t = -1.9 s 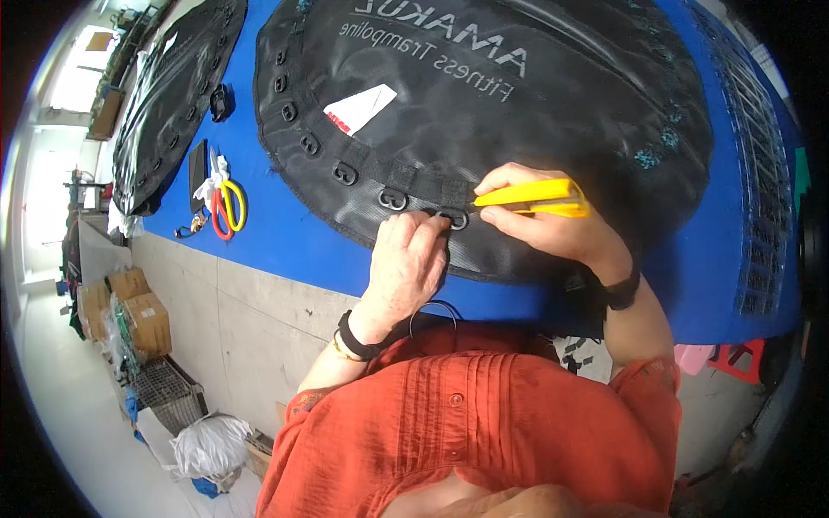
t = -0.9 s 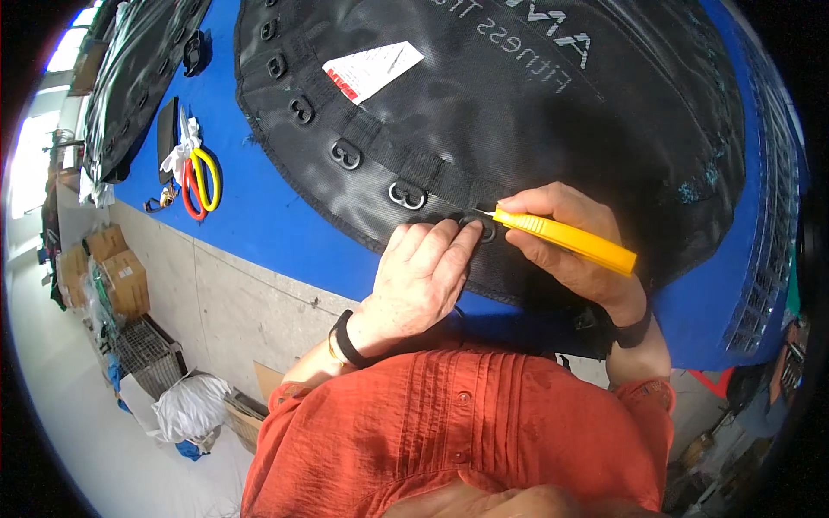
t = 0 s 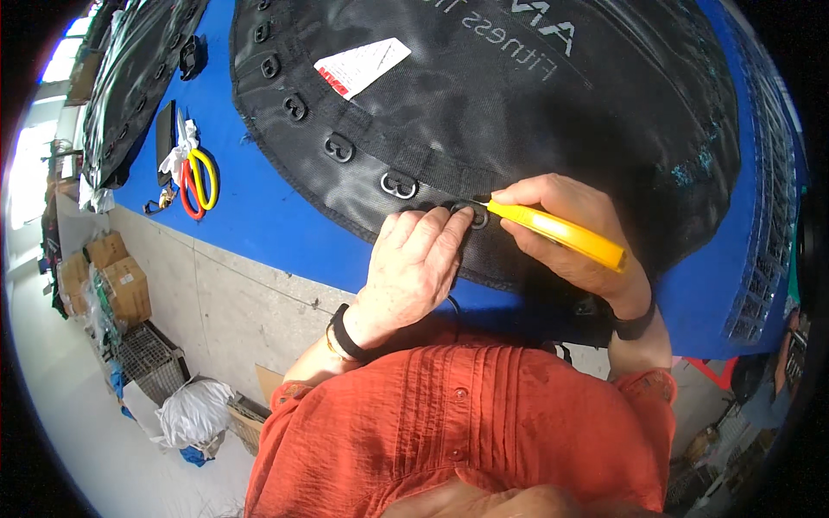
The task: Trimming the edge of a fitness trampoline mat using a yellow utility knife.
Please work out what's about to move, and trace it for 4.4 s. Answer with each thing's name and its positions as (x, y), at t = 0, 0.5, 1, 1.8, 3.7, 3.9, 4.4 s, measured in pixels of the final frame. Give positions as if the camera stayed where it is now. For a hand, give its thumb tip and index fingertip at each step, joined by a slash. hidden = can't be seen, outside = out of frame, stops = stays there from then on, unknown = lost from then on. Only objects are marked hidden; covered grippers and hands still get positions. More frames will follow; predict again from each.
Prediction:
yellow utility knife: (556, 231) (561, 229) (567, 228) (572, 222) (568, 219) (568, 220) (579, 208)
right hand: (509, 230)/(508, 203) (512, 226)/(516, 203) (516, 225)/(521, 203) (520, 216)/(520, 192) (517, 221)/(517, 198) (519, 221)/(519, 199) (531, 212)/(530, 195)

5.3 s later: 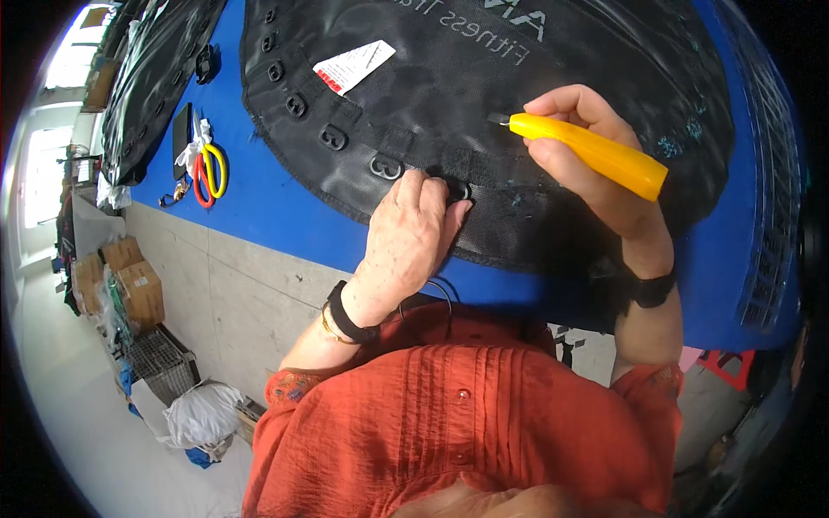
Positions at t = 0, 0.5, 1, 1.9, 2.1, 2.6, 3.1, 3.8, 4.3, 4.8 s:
yellow utility knife: (587, 149) (558, 181) (550, 185) (550, 176) (551, 168) (550, 164) (551, 163) (553, 157) stops
right hand: (531, 145)/(528, 114) (521, 211)/(506, 176) (517, 221)/(499, 184) (516, 209)/(501, 178) (515, 202)/(500, 174) (517, 194)/(503, 173) stops

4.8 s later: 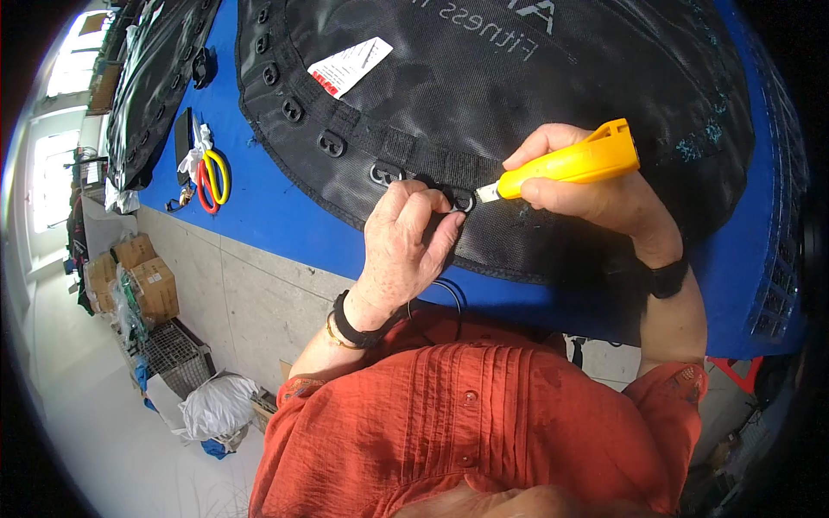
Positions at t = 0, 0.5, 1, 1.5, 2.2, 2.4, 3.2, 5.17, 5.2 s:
yellow utility knife: (569, 163) (569, 179) (561, 167) (560, 164) (557, 169) (554, 169) stops
left hand: (456, 217)/(442, 207) (456, 219)/(442, 207) (457, 220)/(442, 207) (458, 220)/(445, 207) (456, 233)/(462, 203) stops
right hand: (525, 197)/(516, 174) (529, 220)/(516, 182) (506, 217)/(507, 188) (502, 204)/(501, 184) (509, 204)/(496, 185) (507, 203)/(492, 190) (497, 204)/(480, 185) (496, 213)/(482, 187) (496, 214)/(482, 188)

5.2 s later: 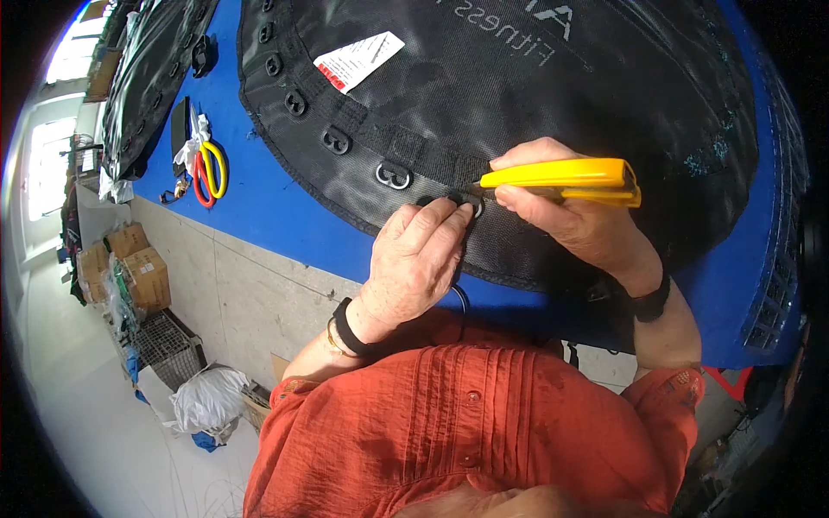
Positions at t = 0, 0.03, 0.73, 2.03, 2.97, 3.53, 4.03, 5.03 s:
yellow utility knife: (561, 177) (561, 179) (561, 184) (575, 174) (554, 180) (567, 180) (570, 177) (583, 162)
right hand: (505, 220)/(494, 194) (505, 220)/(494, 194) (512, 217)/(500, 198) (514, 209)/(511, 186) (502, 219)/(487, 186) (515, 216)/(499, 188) (518, 216)/(503, 188) (523, 190)/(525, 170)

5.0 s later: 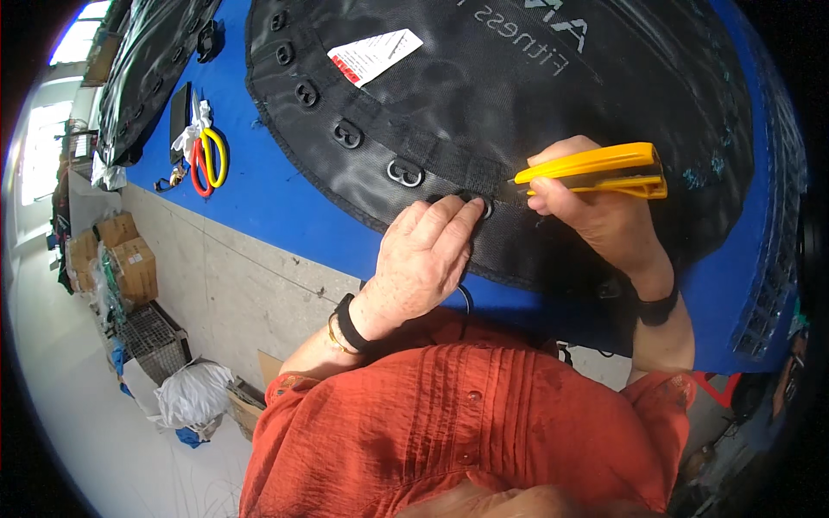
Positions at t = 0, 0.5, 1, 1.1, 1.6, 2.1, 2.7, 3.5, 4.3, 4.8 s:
yellow utility knife: (592, 170) (561, 148) (554, 154) (553, 154) (552, 154) (551, 157) (556, 155) (562, 146) (551, 140) (544, 140)
right hand: (533, 194)/(535, 175) (498, 184)/(497, 161) (494, 181)/(493, 166) (494, 181)/(491, 166) (496, 181)/(489, 165) (493, 190)/(491, 170) (504, 185)/(498, 168) (520, 178)/(513, 172) (511, 178)/(513, 179) (507, 179)/(514, 174)

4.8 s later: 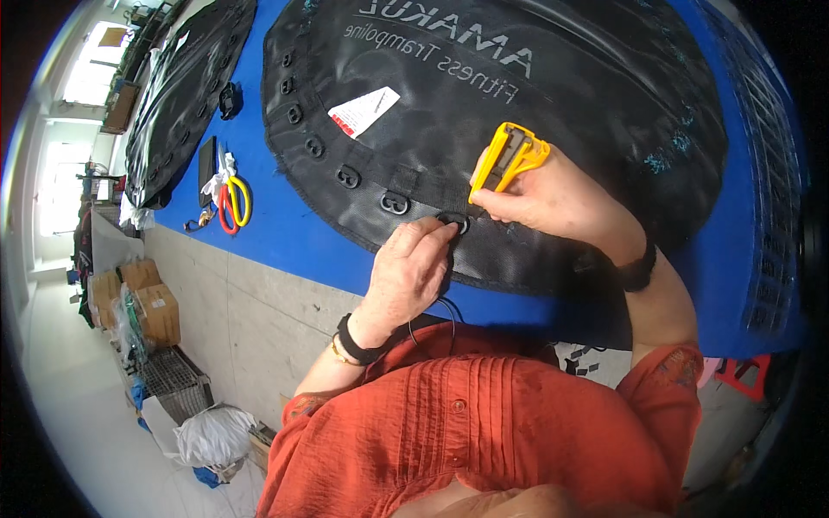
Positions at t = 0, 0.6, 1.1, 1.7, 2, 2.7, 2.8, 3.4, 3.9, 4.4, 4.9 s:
yellow utility knife: (505, 161) (512, 156) (517, 155) (533, 159) (523, 166) (512, 176) (510, 176) (516, 175) (518, 172) (524, 162) (529, 171)
left hand: (438, 251)/(452, 227) (504, 444)/(532, 427) (431, 269)/(446, 253) (449, 258)/(458, 229) (446, 261)/(463, 230) (447, 263)/(463, 230) (446, 262)/(463, 230) (442, 262)/(461, 231) (438, 259)/(459, 232) stops
right hand: (476, 197)/(487, 195) (480, 198)/(484, 197) (481, 197)/(490, 195) (488, 202)/(486, 185) (479, 203)/(475, 184) (469, 212)/(459, 193) (470, 214)/(457, 196) (472, 216)/(466, 198) (472, 207)/(475, 189) (484, 198)/(481, 185) (484, 201)/(488, 191)

